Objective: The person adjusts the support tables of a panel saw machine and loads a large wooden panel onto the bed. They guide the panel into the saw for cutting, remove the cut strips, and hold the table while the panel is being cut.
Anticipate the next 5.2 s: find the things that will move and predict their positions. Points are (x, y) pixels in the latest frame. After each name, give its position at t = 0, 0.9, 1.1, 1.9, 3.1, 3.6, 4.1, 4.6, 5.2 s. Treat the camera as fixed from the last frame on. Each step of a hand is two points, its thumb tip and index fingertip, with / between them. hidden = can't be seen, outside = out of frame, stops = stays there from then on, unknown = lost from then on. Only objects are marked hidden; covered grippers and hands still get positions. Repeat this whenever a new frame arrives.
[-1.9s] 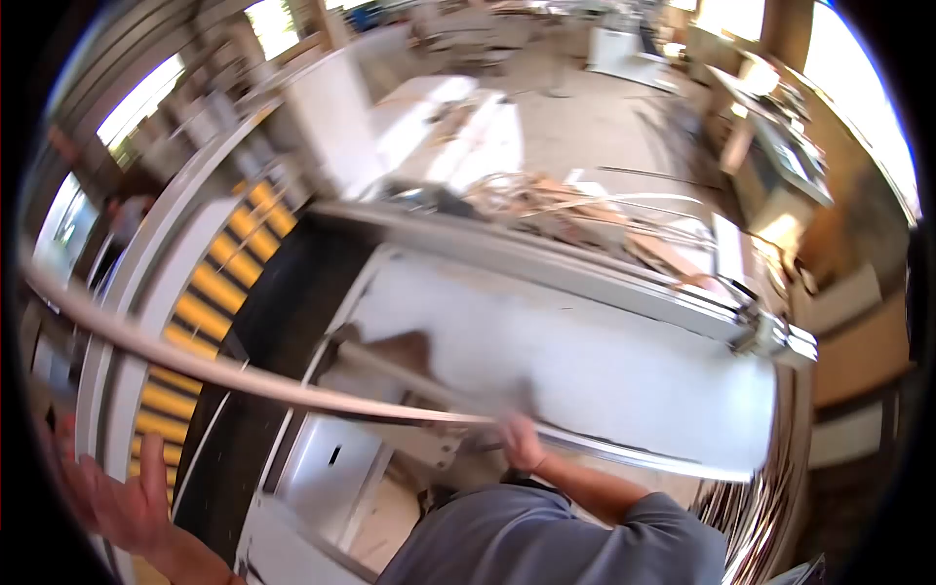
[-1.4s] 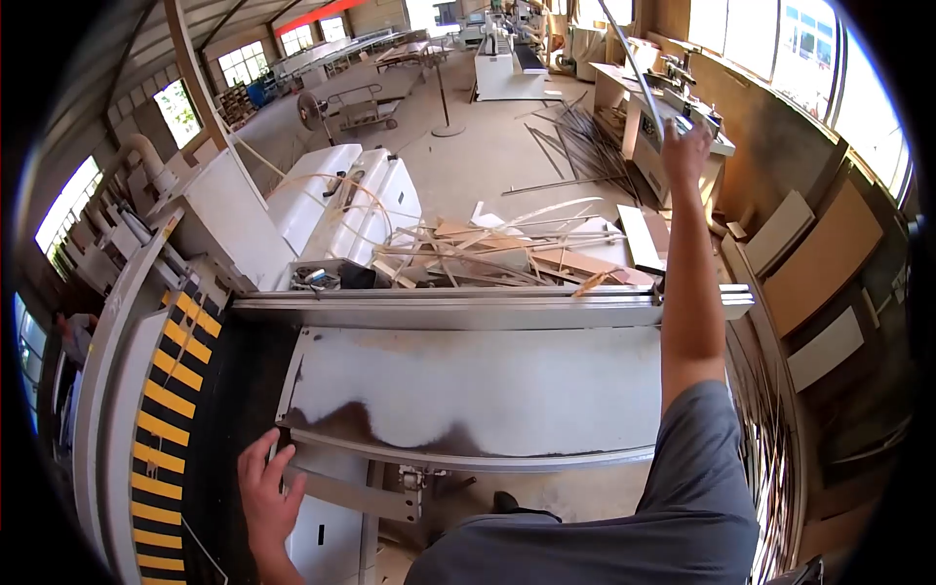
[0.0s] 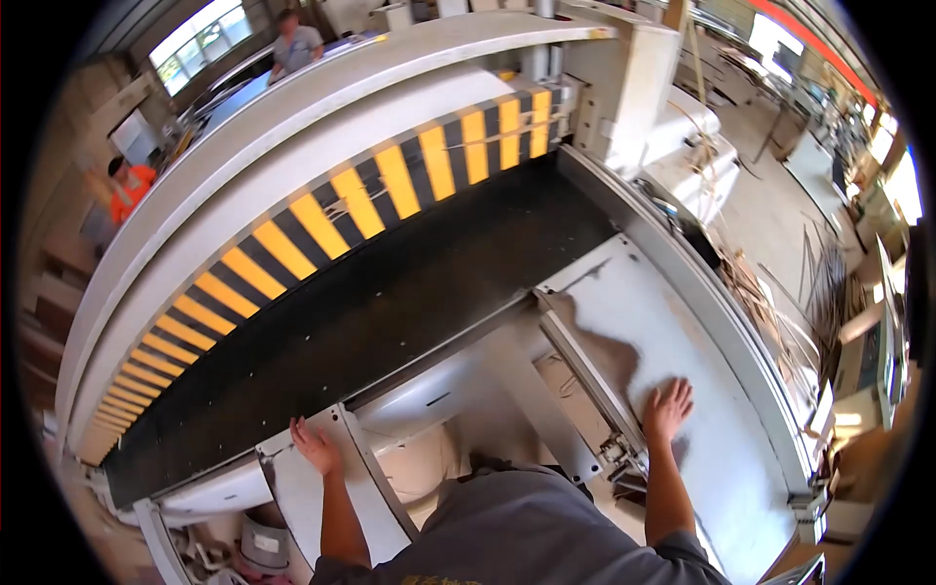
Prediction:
large black TRX-printed plywood panel: hidden hidden hidden (321, 376) (300, 397) (319, 383) (316, 403) (325, 441) (319, 471)
left hand: (319, 426)/(303, 415) (309, 422)/(289, 412) (303, 402)/(280, 388) (365, 428)/(335, 413) unknown
right hand: (658, 391)/(680, 379) (661, 393)/(681, 382) (661, 393)/(680, 382) (658, 391)/(676, 378) (388, 408)/(398, 412) (418, 478)/(419, 468) (442, 421)/(462, 386) (454, 431)/(478, 397) (448, 436)/(472, 400)

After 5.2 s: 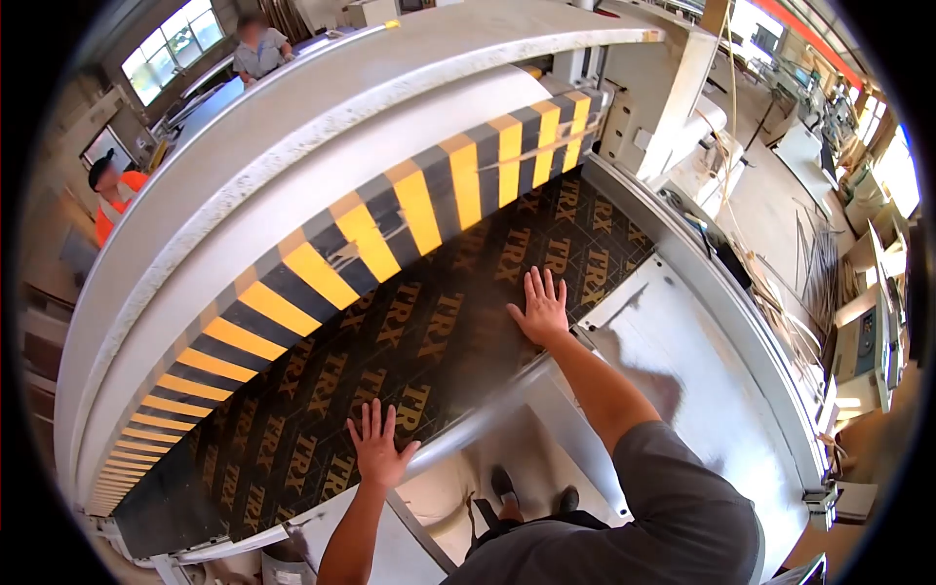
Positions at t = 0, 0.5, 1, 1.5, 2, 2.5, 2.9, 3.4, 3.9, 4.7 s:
large black TRX-printed plywood panel: (388, 344) (435, 337) (444, 305) (407, 317) (381, 342) (349, 374) (319, 405) stops
left hand: (414, 444)/(389, 408) (391, 400)/(365, 369) (423, 355)/(398, 316) (408, 331)/(388, 316) (391, 316)/(371, 298) (403, 331)/(385, 306) (432, 464)/(414, 439) (345, 566)/(319, 572) (343, 571)/(317, 578) unknown
right hand: (511, 306)/(530, 273) (621, 356)/(650, 336) (617, 354)/(646, 334) (608, 356)/(638, 335) (610, 358)/(639, 336) (610, 362)/(640, 339) (620, 361)/(647, 339) (652, 385)/(676, 364) (661, 387)/(685, 368) (662, 387)/(685, 367)

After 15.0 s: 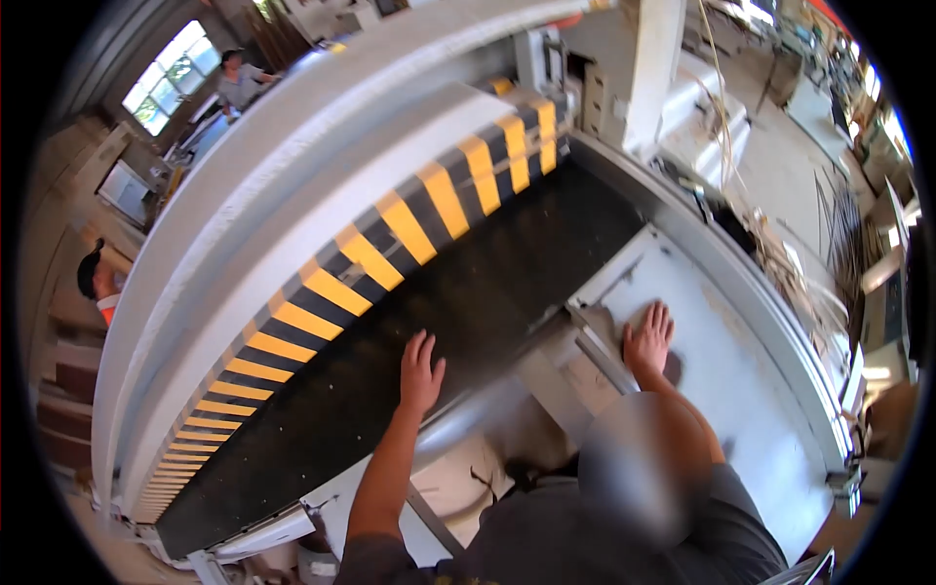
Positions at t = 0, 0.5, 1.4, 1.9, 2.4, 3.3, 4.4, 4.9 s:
black TRX-printed offcut strip: hidden (364, 327) (554, 514) (766, 531) hidden hidden hidden hidden
left hand: (442, 361)/(432, 338) (455, 270)/(435, 253) (546, 529)/(538, 514) (777, 575)/(811, 554) unknown

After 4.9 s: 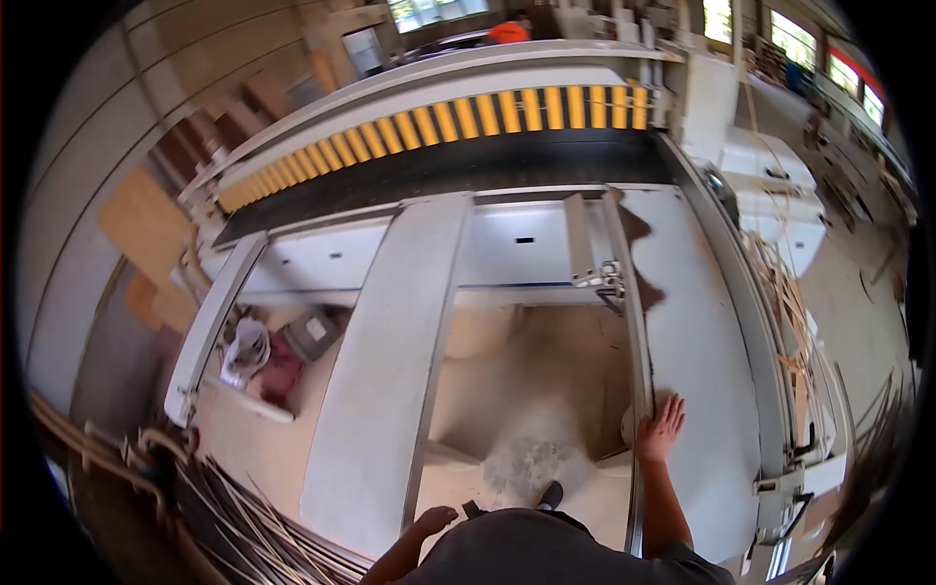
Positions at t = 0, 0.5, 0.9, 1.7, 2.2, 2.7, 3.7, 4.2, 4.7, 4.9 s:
left hand: (456, 518)/(456, 517) outside outside outside outside (251, 583)/(255, 584) (231, 519)/(236, 521) (223, 402)/(227, 404) (236, 397)/(237, 400) (241, 377)/(242, 380)
right hand: (648, 420)/(672, 396) (498, 483)/(504, 459) (342, 525)/(340, 502) (295, 440)/(300, 419) (294, 443)/(293, 423) (286, 439)/(285, 420) (294, 436)/(295, 418) (304, 505)/(311, 504) (320, 378)/(323, 383) (318, 292)/(322, 284)

